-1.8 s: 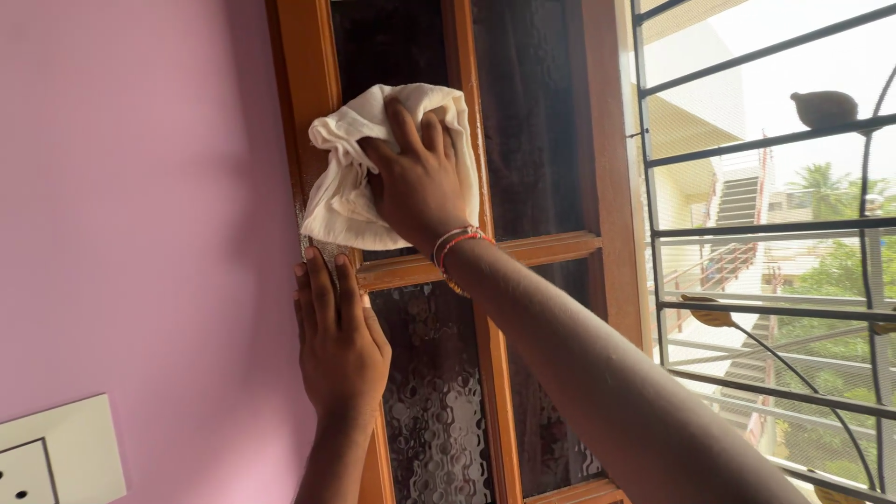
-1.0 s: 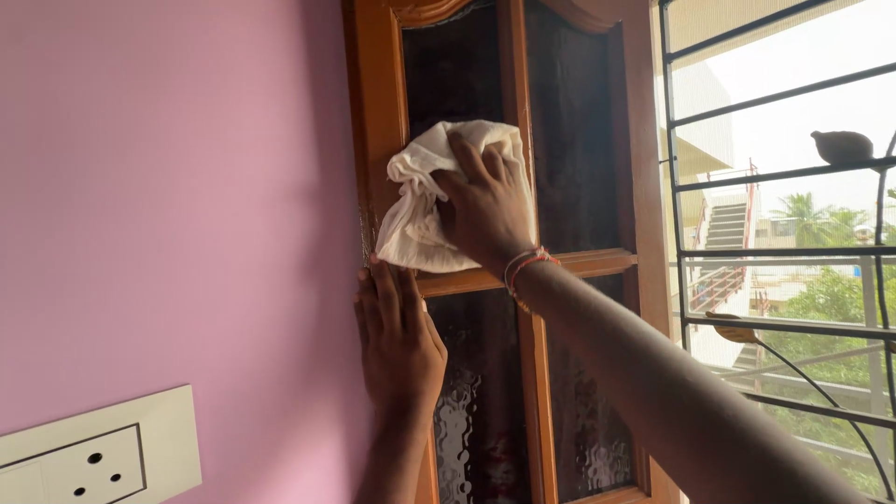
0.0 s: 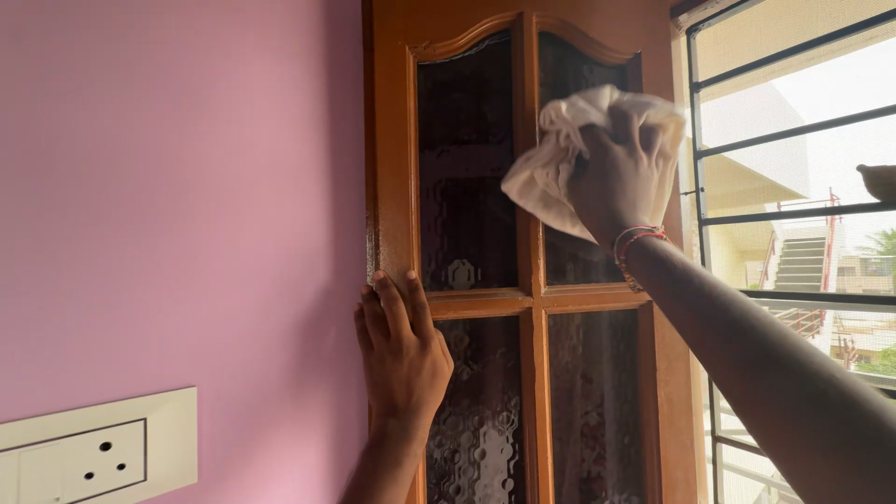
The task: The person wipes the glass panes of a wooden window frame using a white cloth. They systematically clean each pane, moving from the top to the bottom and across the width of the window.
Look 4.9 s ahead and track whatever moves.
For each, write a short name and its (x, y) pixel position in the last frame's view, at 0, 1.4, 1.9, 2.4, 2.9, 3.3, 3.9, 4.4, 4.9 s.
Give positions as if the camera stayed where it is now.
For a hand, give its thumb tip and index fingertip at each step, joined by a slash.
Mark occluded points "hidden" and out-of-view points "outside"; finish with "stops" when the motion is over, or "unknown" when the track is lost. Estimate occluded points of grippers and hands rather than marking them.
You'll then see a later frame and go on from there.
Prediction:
white cloth: (599, 160) (572, 75) (583, 100) (568, 78) (560, 61) (567, 79) (493, 51) (510, 48) (457, 126)
left hand: (422, 317)/(404, 273) (471, 317)/(439, 282) (475, 309)/(443, 283) (466, 305)/(432, 278) (457, 298)/(427, 270) (453, 298)/(427, 270) (454, 300)/(427, 272) (450, 303)/(425, 273) (454, 302)/(432, 270)
right hand: (578, 170)/(576, 134) (546, 67)/(550, 40) (570, 87)/(585, 69) (549, 68)/(553, 42) (532, 52)/(537, 24) (534, 58)/(554, 23) (457, 36)/(457, 26) (474, 37)/(477, 25) (437, 105)/(439, 88)

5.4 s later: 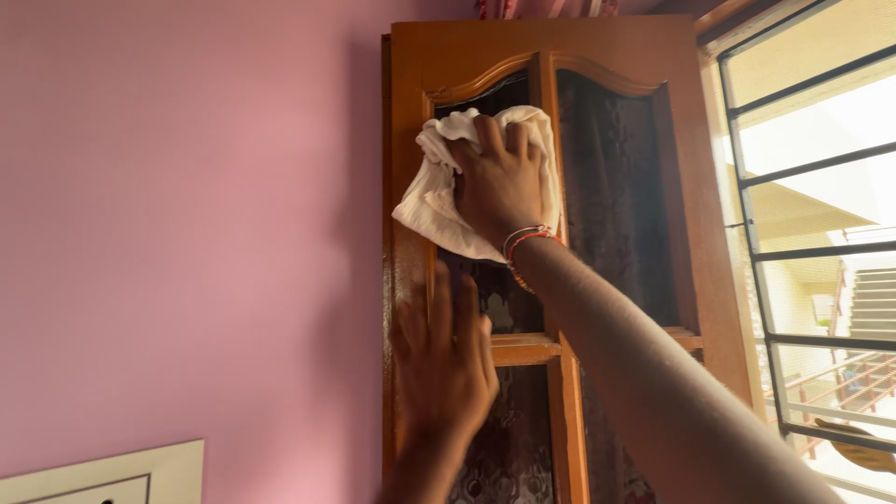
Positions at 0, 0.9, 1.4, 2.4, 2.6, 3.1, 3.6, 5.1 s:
white cloth: (482, 182) (470, 178) (467, 167) (461, 182) (462, 228) (587, 166) (593, 276) (576, 268)
left hand: (483, 321)/(461, 282) (443, 272)/(407, 226) (435, 280)/(408, 230) (438, 289)/(418, 248) (430, 292)/(415, 251) (433, 293)/(420, 264) (441, 301)/(419, 259) (449, 359)/(416, 304)
right hand: (462, 179)/(450, 143) (458, 168)/(444, 142) (450, 163)/(442, 133) (445, 184)/(425, 147) (446, 227)/(426, 201) (577, 148)/(568, 108) (578, 287)/(569, 251) (570, 277)/(551, 235)

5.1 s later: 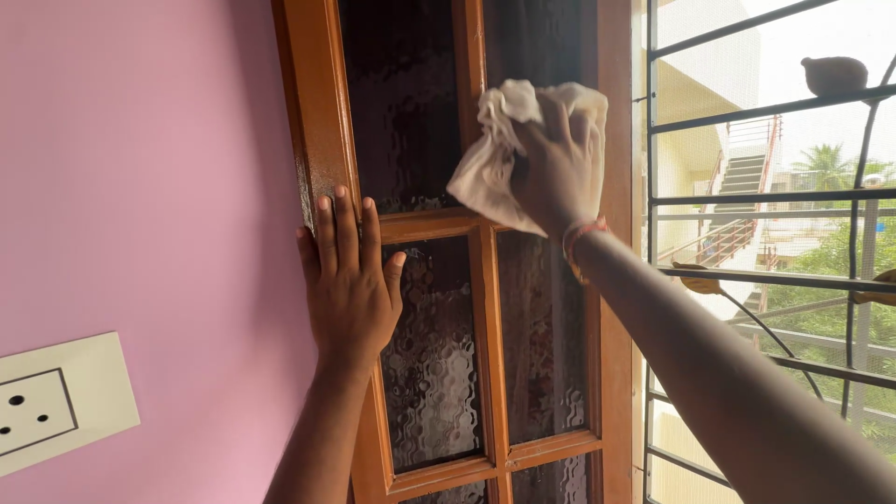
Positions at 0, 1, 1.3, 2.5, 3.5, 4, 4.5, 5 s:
white cloth: (533, 154) (462, 232) (470, 288) (476, 378) (548, 279) (584, 363) (576, 337) (586, 295)
left hand: (403, 253)/(364, 201) (384, 258)/(370, 220) (396, 275)/(380, 228) (431, 340)/(382, 267) (449, 335)/(422, 281) (466, 326)/(437, 276) (453, 324)/(425, 282) (459, 322)/(431, 276)
right hand: (527, 164)/(507, 118) (435, 246)/(423, 230) (442, 317)/(433, 295) (444, 401)/(445, 387) (530, 289)/(525, 258) (558, 364)/(563, 350) (547, 341)/(554, 325) (562, 299)/(575, 295)

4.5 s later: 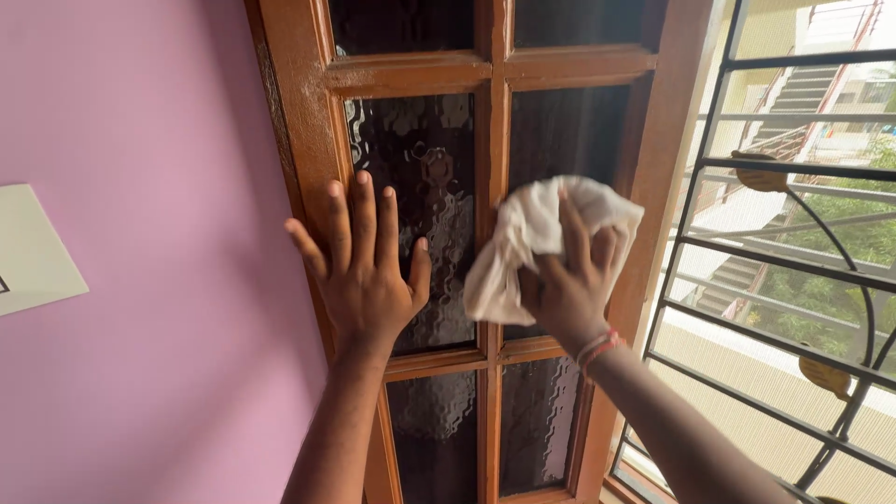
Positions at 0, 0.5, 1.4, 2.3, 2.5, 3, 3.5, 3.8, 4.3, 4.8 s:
white cloth: (552, 248) (566, 202) (558, 255) (567, 159) (557, 228) (567, 166) (574, 169) (572, 215) (566, 164) (556, 178)
right hand: (520, 253)/(529, 236) (539, 207)/(554, 202) (528, 261)/(540, 249) (551, 163)/(558, 148) (523, 227)/(541, 225) (544, 169)/(553, 149) (547, 164)/(563, 156) (532, 221)/(549, 194) (546, 166)/(549, 140) (534, 184)/(536, 166)

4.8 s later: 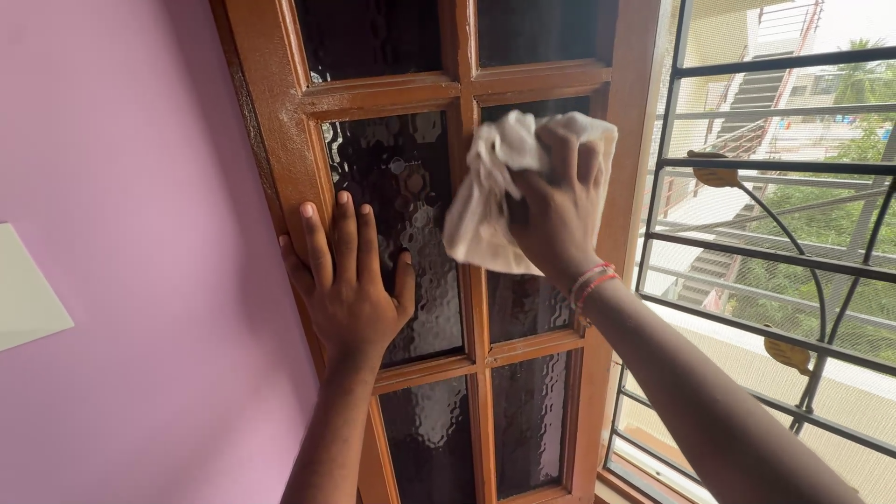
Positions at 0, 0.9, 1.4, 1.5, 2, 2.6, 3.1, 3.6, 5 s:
white cloth: (531, 190) (521, 181) (524, 179) (522, 180) (536, 201) (542, 202) (540, 231) (539, 261) (541, 212)
left hand: (399, 253)/(362, 208) (396, 253)/(359, 207) (395, 254)/(358, 209) (396, 253)/(359, 208) (405, 246)/(369, 200) (406, 246)/(371, 199) (404, 245)/(370, 199) (404, 244)/(370, 199) (386, 240)/(376, 201)
right hand: (510, 197)/(511, 181) (506, 184)/(512, 161) (505, 176)/(512, 151) (501, 184)/(514, 171) (508, 201)/(525, 188) (508, 200)/(526, 187) (506, 235)/(522, 222) (507, 268)/(521, 257) (510, 214)/(528, 205)

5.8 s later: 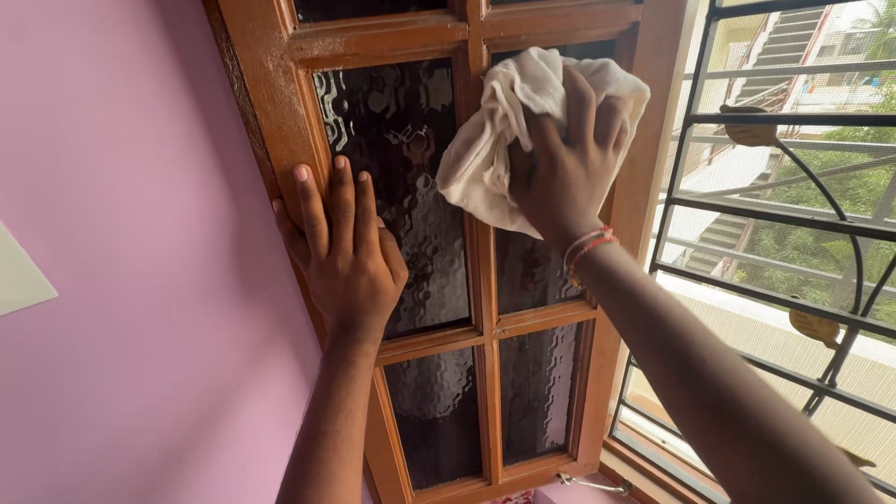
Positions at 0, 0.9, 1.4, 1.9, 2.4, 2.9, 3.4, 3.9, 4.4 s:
white cloth: (542, 139) (540, 273) (543, 237) (545, 158) (548, 153) (509, 245) (421, 198) (417, 208) (389, 173)
left hand: (376, 218)/(362, 176) (375, 219)/(361, 176) (378, 216)/(366, 175) (385, 214)/(368, 174) (391, 212)/(372, 177) (380, 218)/(363, 177) (406, 250)/(374, 195) (485, 223)/(440, 160) (435, 176)/(408, 120)
right hand: (523, 145)/(532, 127) (508, 275)/(530, 266) (511, 239)/(524, 218) (521, 165)/(534, 158) (524, 156)/(537, 146) (493, 260)/(495, 232) (401, 208)/(399, 175) (530, 224)/(534, 176) (517, 305)/(512, 268)

